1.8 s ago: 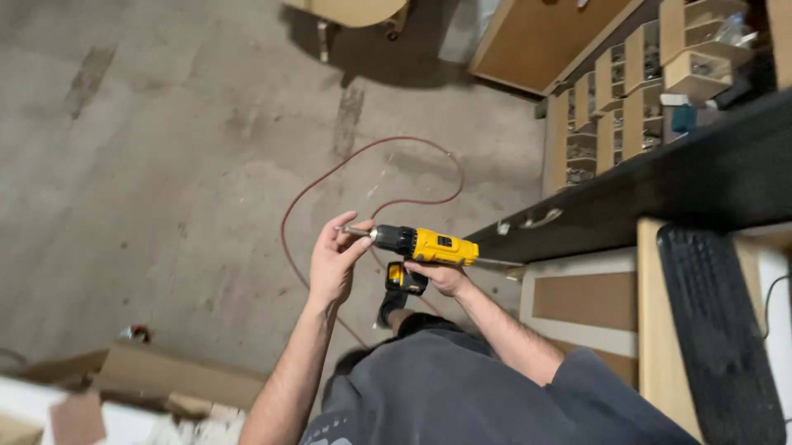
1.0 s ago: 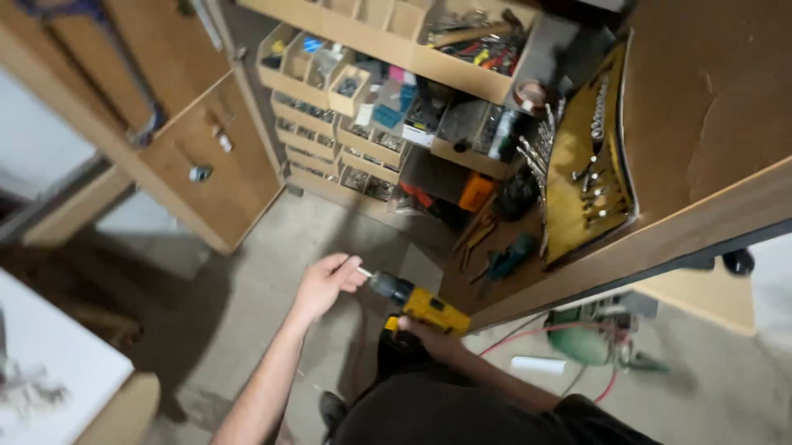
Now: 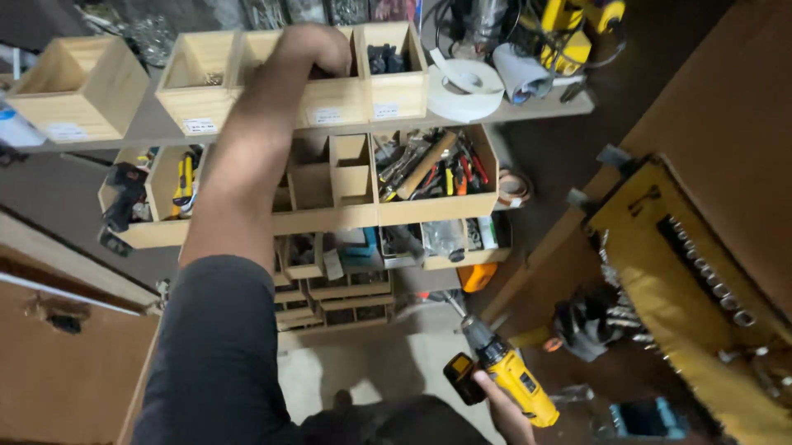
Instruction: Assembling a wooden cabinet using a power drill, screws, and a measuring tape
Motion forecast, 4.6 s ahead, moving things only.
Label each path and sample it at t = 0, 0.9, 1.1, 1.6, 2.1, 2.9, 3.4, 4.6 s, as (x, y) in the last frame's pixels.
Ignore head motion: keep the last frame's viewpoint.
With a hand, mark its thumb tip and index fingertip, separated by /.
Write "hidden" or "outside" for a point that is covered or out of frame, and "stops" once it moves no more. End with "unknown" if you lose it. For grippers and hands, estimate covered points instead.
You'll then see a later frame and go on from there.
yellow cordless drill: (500, 367) (429, 420) outside outside outside outside outside outside
left hand: (344, 76)/(344, 73) (342, 65)/(345, 67) (361, 235)/(372, 246) outside outside outside outside outside
right hand: (483, 375)/(504, 357) (404, 443)/(409, 413) outside/(441, 430) outside outside outside outside outside

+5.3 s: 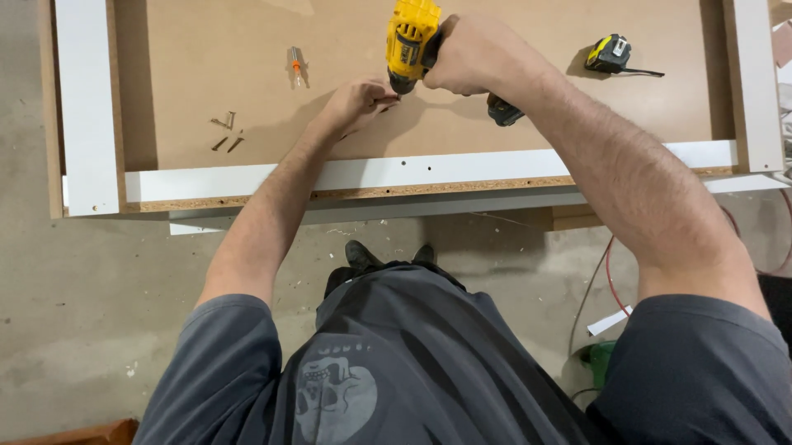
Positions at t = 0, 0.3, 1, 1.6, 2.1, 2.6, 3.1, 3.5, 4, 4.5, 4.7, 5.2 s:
yellow cordless drill: (418, 47) (420, 40) (419, 44) (417, 42) (419, 45) (423, 45) (420, 47) (439, 73) (463, 121) (466, 119) (479, 43) outside
single screw: hidden hidden hidden hidden hidden hidden hidden hidden (383, 85) (384, 90) (393, 73) (396, 15)
left hand: (399, 101)/(391, 104) (398, 101)/(378, 107) (377, 89)/(390, 82) (368, 73)/(381, 78) (367, 67)/(379, 70) (376, 69)/(374, 69) (376, 69)/(373, 68) (377, 74)/(377, 69) (378, 81)/(378, 72) (379, 90)/(380, 81) (395, 79)/(396, 69) (395, 22)/(395, 16)
right hand: (441, 74)/(439, 57) (443, 70)/(441, 54) (455, 68)/(446, 72) (454, 66)/(444, 68) (452, 66)/(453, 71) (453, 67)/(451, 70) (452, 65)/(452, 66) (448, 95)/(455, 85) (463, 143)/(461, 115) (470, 140)/(473, 114) (477, 69)/(473, 43) outside

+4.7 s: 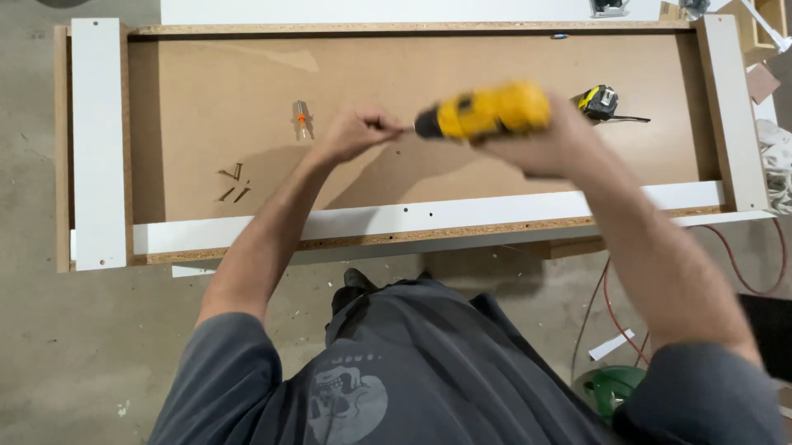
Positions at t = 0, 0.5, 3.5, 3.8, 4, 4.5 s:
yellow cordless drill: (483, 115) (433, 25) outside outside outside (465, 126)
single screw: (398, 129) (401, 73) hidden hidden hidden (387, 81)
left hand: (401, 134)/(402, 125) (399, 80)/(399, 75) unknown
right hand: (481, 139)/(477, 114) (432, 53)/(447, 54) (434, 56)/(448, 59) (434, 57)/(448, 59) (434, 59)/(448, 57) (471, 136)/(479, 102)

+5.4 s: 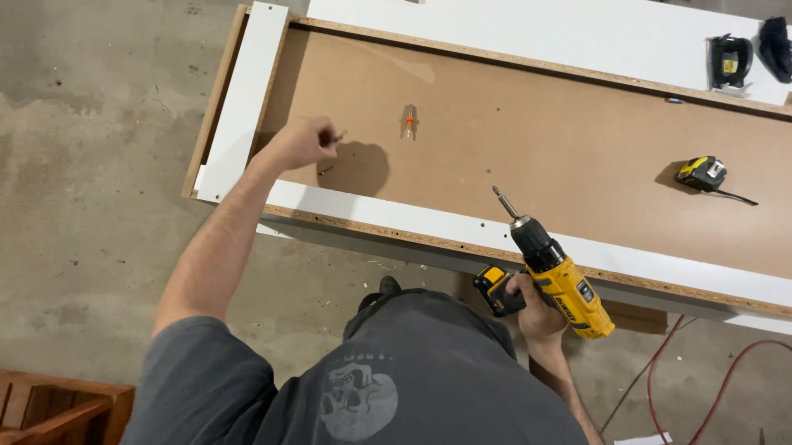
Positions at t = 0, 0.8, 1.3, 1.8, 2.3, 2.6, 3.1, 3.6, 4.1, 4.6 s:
yellow cordless drill: (553, 277) (381, 205) (368, 204) (368, 204) (368, 204) (395, 206) (463, 228) outside outside outside
bunch of long screws: (332, 145) (331, 194) (390, 166) (441, 128) hidden hidden hidden hidden hidden hidden
small blue pen: (674, 100) (674, 100) (674, 100) (674, 100) (674, 100) (674, 100) (674, 100) (674, 100) (674, 100) (634, 98)
left hand: (333, 155)/(332, 147) (343, 205)/(336, 205) (382, 180)/(381, 170) (356, 159)/(353, 152) (394, 115)/(387, 123) (413, 115)/(409, 116) (418, 130)/(412, 123) (514, 300)/(510, 280) (701, 171)/(675, 174) (635, 102)/(624, 99)
right hand: (520, 271)/(515, 297) (436, 223)/(419, 179) (415, 152)/(403, 157) (447, 122)/(439, 129) (431, 155)/(436, 170) (431, 226)/(444, 210) (479, 256)/(488, 236) (662, 435)/(679, 436) outside outside

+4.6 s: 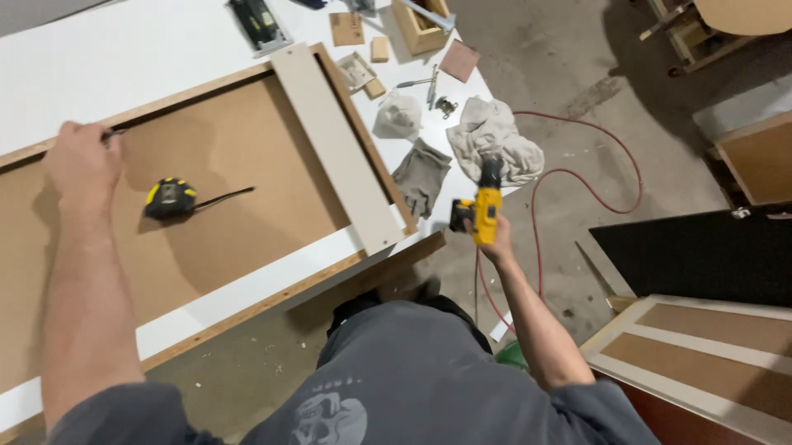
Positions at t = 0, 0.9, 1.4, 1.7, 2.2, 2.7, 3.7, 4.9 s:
yellow cordless drill: (485, 205) (434, 86) stops
yellow and black tape measure: (170, 199) (170, 199) (170, 199) (170, 199) (170, 199) (170, 199) (475, 189) (455, 200)
countersink bit with orange collar: hidden hidden hidden (500, 73) (470, 86) (450, 87) (484, 76) hidden
small blue pen: (114, 131) (466, 160) hidden hidden hidden hidden hidden hidden
left hand: (117, 135)/(108, 136) (466, 162)/(461, 147) (499, 143)/(495, 141) (491, 85)/(486, 89) (441, 99)/(446, 97) (539, 96)/(533, 90) (500, 219)/(492, 167) outside
right hand: (466, 220)/(473, 209) (439, 114)/(431, 101) outside (494, 79)/(484, 83) (464, 87)/(458, 85) (452, 94)/(452, 92) (470, 192)/(464, 174) (324, 294)/(311, 260)

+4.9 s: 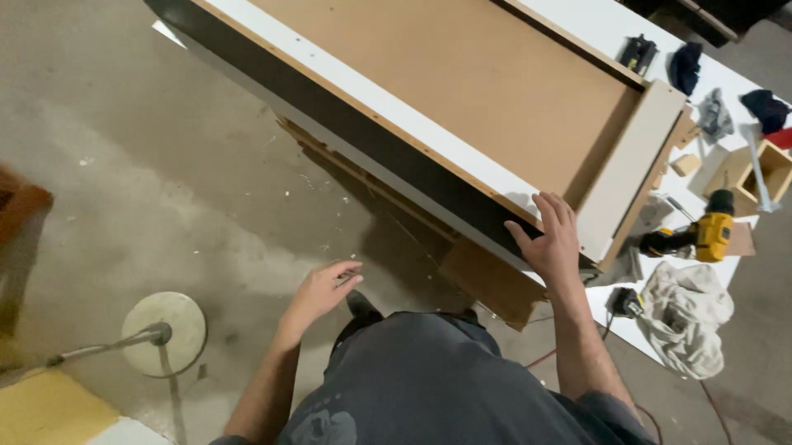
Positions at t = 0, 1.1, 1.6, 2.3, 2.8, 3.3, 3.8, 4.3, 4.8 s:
wooden cabinet: (458, 99) (371, 26) (325, 21) (287, 12) (340, 50) (304, 85) outside outside outside
left hand: (361, 279)/(362, 266) (257, 61)/(252, 10) (237, 60)/(231, 11) (160, 36)/outside (152, 21)/(201, 44) (106, 38)/(152, 58) outside outside outside
right hand: (509, 223)/(537, 197) (414, 167)/(454, 139) (399, 167)/(435, 144) (369, 182)/(417, 170) (416, 208)/(416, 182) (407, 260)/(381, 244) (431, 134)/(452, 125) (508, 49)/(515, 63) (497, 37)/(483, 46)

